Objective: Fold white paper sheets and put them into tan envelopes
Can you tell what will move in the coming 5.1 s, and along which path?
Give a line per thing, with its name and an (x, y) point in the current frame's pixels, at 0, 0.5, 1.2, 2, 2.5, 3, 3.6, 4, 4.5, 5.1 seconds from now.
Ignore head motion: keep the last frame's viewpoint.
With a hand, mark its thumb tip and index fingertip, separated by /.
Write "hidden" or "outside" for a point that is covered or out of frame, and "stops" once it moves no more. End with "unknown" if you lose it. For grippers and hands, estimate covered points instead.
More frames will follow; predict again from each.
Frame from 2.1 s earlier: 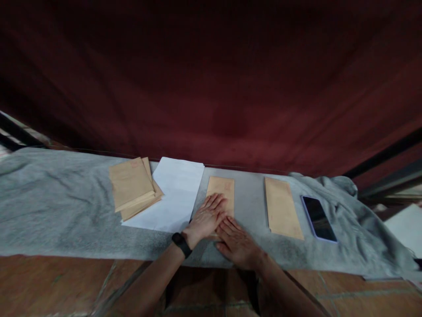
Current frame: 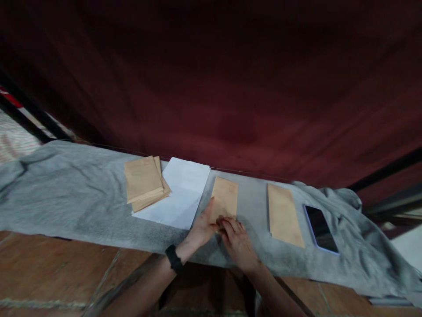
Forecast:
tan envelope: (224, 201) (243, 193) (227, 204) stops
left hand: (220, 224)/(214, 198) (232, 212)/(230, 207) (215, 218)/(218, 206) (236, 195)/(237, 186) (235, 209)/(240, 200) (241, 231)/(245, 218) (237, 260)/(245, 238) (226, 229)/(230, 210) (221, 214)/(226, 198) (234, 201)/(237, 190)
right hand: (223, 234)/(218, 222) (246, 213)/(241, 200) (223, 232)/(225, 214) (222, 234)/(225, 216) (236, 223)/(229, 225) (240, 210)/(234, 206) (231, 199)/(234, 189) (230, 204)/(232, 192) (226, 222)/(227, 206) (213, 253)/(216, 225)

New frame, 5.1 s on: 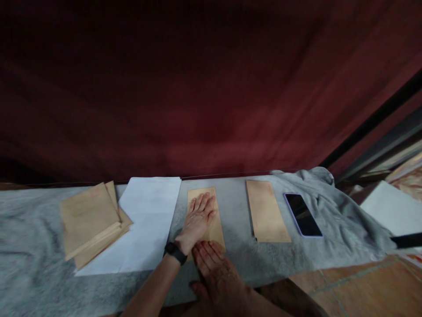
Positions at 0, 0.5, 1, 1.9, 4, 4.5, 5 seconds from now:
tan envelope: (204, 219) (203, 215) (202, 219) (200, 217) (204, 214) (217, 207) (209, 215)
left hand: (213, 212)/(214, 199) (217, 224)/(219, 208) (228, 267)/(230, 239) (215, 256)/(223, 249) unknown
right hand: (192, 289)/(192, 253) (207, 270)/(195, 270) (220, 217)/(214, 212) (213, 230)/(207, 214) (210, 246)/(212, 221) (219, 222)/(210, 229) (221, 234)/(214, 224)

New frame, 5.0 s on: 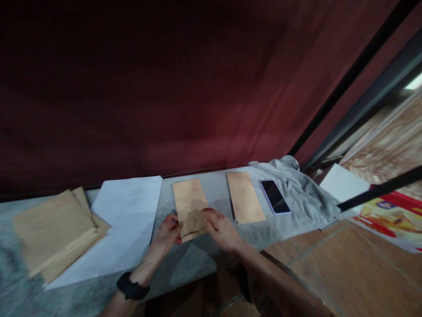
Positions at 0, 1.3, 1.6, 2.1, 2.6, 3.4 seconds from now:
left hand: (184, 222)/(179, 223) (199, 196)/(198, 185) (201, 203)/(203, 191) (205, 231)/(204, 212) (193, 232)/(186, 211) (192, 234)/(189, 216)
right hand: (202, 222)/(197, 215) (200, 225)/(200, 210) (204, 225)/(201, 211) (212, 228)/(206, 211) (211, 225)/(205, 210) (204, 234)/(201, 216)

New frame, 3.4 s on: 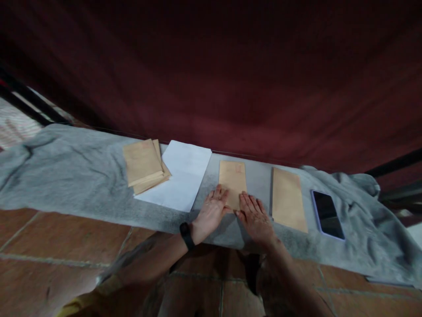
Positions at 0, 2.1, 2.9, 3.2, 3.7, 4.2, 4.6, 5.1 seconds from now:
tan envelope: (232, 184) (233, 189) (234, 190) (237, 189) (292, 191) (293, 197) stops
left hand: (229, 207)/(229, 191) (230, 201)/(226, 190) (231, 184)/(227, 173) (233, 190)/(232, 176) (234, 186)/(232, 173) (223, 184)/(222, 172) (205, 181)/(201, 170) (197, 182)/(190, 175)
right hand: (239, 213)/(240, 196) (234, 210)/(235, 195) (246, 204)/(247, 194) (247, 206)/(245, 202) (306, 203)/(301, 204) (308, 206)/(311, 207) (278, 200)/(281, 189) (280, 201)/(282, 195)

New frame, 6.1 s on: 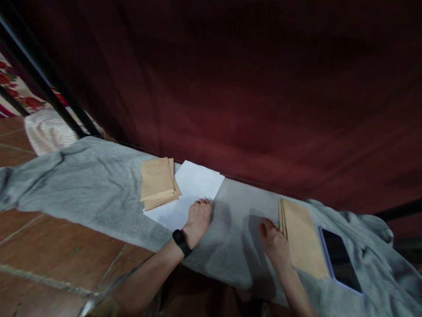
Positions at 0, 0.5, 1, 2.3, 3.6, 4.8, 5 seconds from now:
white paper sheet: (191, 194) (207, 201) (212, 217) (236, 224) (236, 224) (237, 225) (235, 227)
left hand: (204, 210)/(206, 205) (220, 215)/(223, 215) (208, 199)/(207, 190) (246, 239)/(244, 220) (227, 227)/(226, 209) (237, 209)/(240, 196) (235, 202)/(239, 192)
right hand: (264, 227)/(262, 221) (246, 219)/(242, 214) unknown

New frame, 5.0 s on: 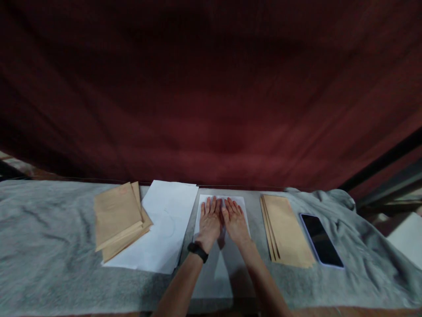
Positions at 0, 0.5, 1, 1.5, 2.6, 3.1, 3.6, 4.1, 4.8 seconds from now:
white paper sheet: (222, 242) (217, 242) (222, 240) (221, 240) (223, 240) (223, 230) (223, 224) (223, 228) (222, 228)
left hand: (217, 214)/(219, 201) (211, 210)/(207, 196) (222, 233)/(224, 216) (214, 245)/(211, 223) (192, 301)/(219, 272) (201, 255)/(206, 253) (200, 232)/(198, 213) (197, 236)/(200, 218) (219, 234)/(224, 216)
right hand: (224, 211)/(223, 202) (227, 207)/(232, 197) (226, 222)/(228, 209) (231, 234)/(235, 217) (259, 251)/(242, 235) (254, 252)/(243, 233) (249, 234)/(248, 238) (251, 239)/(248, 227) (219, 226)/(217, 213)

